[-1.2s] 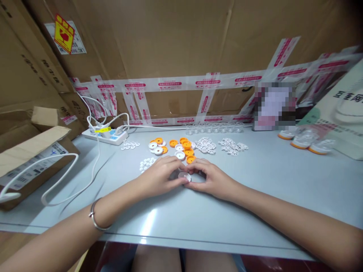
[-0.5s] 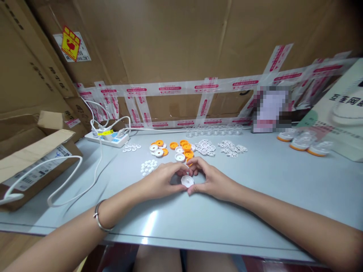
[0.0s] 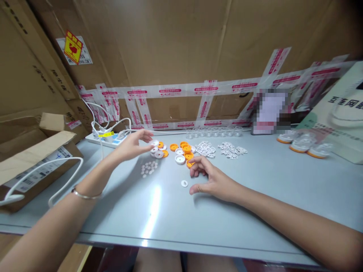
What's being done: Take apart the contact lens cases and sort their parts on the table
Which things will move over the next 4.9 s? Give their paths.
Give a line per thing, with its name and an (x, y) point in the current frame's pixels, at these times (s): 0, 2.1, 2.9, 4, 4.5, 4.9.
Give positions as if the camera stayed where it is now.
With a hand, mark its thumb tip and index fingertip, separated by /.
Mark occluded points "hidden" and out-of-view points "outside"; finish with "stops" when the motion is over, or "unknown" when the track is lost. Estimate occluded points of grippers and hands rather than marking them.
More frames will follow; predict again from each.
small white gear disc: (184, 184) (193, 196) hidden hidden hidden hidden
orange round case base: (298, 150) (247, 172) (188, 188) hidden hidden hidden
clear plastic case cup: (303, 141) (250, 159) (192, 178) (189, 171) (197, 160) (251, 128)
white round case lid: (299, 147) (247, 168) (189, 184) (187, 178) (188, 180) (186, 182)
left hand: (156, 147)/(154, 139) (191, 197)/(192, 201) (136, 151)/(139, 152) (195, 187)/(184, 180) (195, 190)/(188, 180) (194, 191)/(188, 181)
right hand: (188, 192)/(191, 166) (245, 161)/(249, 160) (189, 193)/(190, 178) (186, 180)/(194, 177) (194, 166)/(197, 163) (244, 130)/(252, 126)

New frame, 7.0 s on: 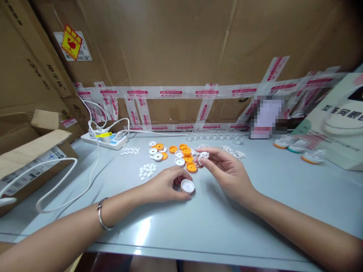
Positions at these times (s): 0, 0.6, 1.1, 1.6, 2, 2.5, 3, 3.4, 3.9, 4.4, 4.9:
white lens holder stem: (203, 157) (194, 152) (183, 154) (189, 165) (190, 166) (187, 167) (169, 149) (173, 151) (181, 157) (187, 161) (185, 165)
white lens basket flap: hidden hidden hidden hidden hidden (190, 168) (213, 137) (213, 155) hidden hidden hidden
left hand: (190, 197)/(193, 184) (184, 159)/(188, 147) (184, 161)/(189, 150) (181, 168)/(193, 161) (184, 173)/(194, 167) (184, 168)/(190, 163) (172, 150)/(175, 150) (175, 153)/(177, 157) (179, 158)/(176, 158) (182, 166)/(185, 160) (183, 167)/(189, 162)
right hand: (201, 160)/(197, 152) (197, 154)/(195, 149) (191, 160)/(191, 156) (191, 164)/(185, 161) (187, 168)/(187, 166) (186, 166)/(187, 166) (213, 139)/(211, 138) (214, 154)/(214, 156) (191, 159)/(185, 154) (188, 165)/(185, 158) (186, 165)/(186, 167)

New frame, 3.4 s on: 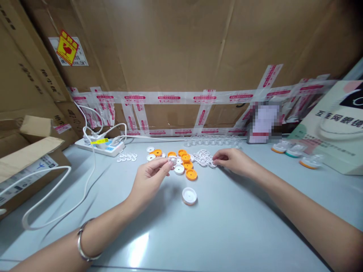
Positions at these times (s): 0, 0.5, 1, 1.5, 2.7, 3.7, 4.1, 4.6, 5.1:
white lens holder stem: (172, 161) (182, 168) (188, 172) (186, 177) (183, 175) (202, 160) (229, 155) hidden hidden
white lens basket flap: hidden hidden (189, 172) (187, 176) (214, 148) hidden hidden hidden hidden
left hand: (174, 163)/(177, 166) (179, 169)/(176, 169) (183, 178)/(186, 172) (183, 178)/(190, 173) (182, 179)/(186, 172) (193, 192)/(193, 172) (186, 188)/(190, 173) (185, 187)/(189, 173) (187, 208)/(187, 187)
right hand: (214, 161)/(213, 163) (192, 171)/(185, 164) (190, 178)/(186, 170) (187, 177)/(186, 179) (212, 148)/(213, 149) (201, 162)/(201, 163) (227, 156)/(229, 156) (218, 156)/(216, 156) (208, 161)/(209, 162)

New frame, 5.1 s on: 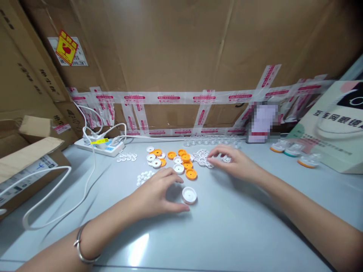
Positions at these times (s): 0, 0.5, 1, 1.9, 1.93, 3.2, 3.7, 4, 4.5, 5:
white round case lid: (189, 195) (191, 196) (195, 164) (191, 163) stops
tiny white gear: hidden hidden (186, 194) (185, 197) (185, 197) hidden (148, 178) hidden hidden hidden
left hand: (187, 207)/(187, 187) (192, 205)/(189, 193) (186, 206)/(188, 195) (189, 205)/(187, 199) (189, 205)/(187, 199) (183, 202)/(181, 201) (141, 179)/(141, 183) (148, 182)/(149, 188) (189, 197)/(192, 198) (190, 195)/(189, 197)
right hand: (208, 160)/(209, 162) (190, 205)/(188, 195) (194, 168)/(190, 160) (192, 209)/(187, 192) (191, 210)/(187, 193) (188, 213)/(186, 203) (187, 214)/(185, 199) (188, 213)/(185, 198) (186, 207)/(186, 199) (186, 208)/(191, 201)

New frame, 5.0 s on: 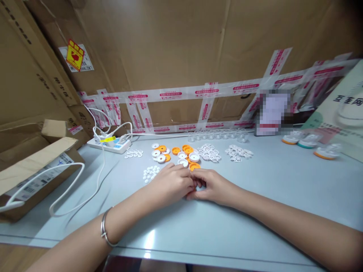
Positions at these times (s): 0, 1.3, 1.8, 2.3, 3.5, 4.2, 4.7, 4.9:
left hand: (192, 186)/(191, 188) (149, 176)/(146, 183) (179, 187)/(178, 186) (189, 186)/(184, 188) (142, 163)/(143, 166) (137, 160)/(137, 163) (188, 187)/(188, 191) (186, 187)/(188, 187)
right hand: (189, 198)/(193, 192) (187, 199)/(187, 189) (186, 198)/(185, 188) (187, 197)/(188, 192) (187, 197)/(185, 189) (187, 198)/(185, 188) (188, 197)/(189, 192) (187, 198)/(186, 189)

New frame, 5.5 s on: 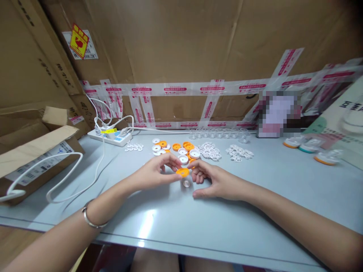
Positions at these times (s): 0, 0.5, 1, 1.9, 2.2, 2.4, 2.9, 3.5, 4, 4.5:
orange round case base: (182, 173) (159, 144) stops
small white gear disc: (187, 184) (187, 184) (187, 184) (125, 145) hidden hidden hidden hidden hidden hidden
orange contact lens case: (293, 142) (293, 142) (293, 142) (293, 142) (293, 142) (293, 142) (292, 144) (290, 145) (264, 156) (220, 174)
left hand: (181, 176)/(182, 167) (158, 148)/(158, 140) (175, 161)/(177, 159) (120, 146)/(122, 148) (119, 149)/(122, 150) (120, 148)/(123, 149) (122, 144)/(125, 145) (123, 158)/(129, 158) (128, 162)/(130, 162) (126, 161)/(129, 161)
right hand: (194, 197)/(187, 171) (188, 188)/(185, 180) (192, 192)/(188, 181) (217, 140)/(217, 137) (313, 111)/(309, 111) (313, 135)/(320, 139) (286, 142)/(287, 140) (284, 140)/(290, 141) unknown

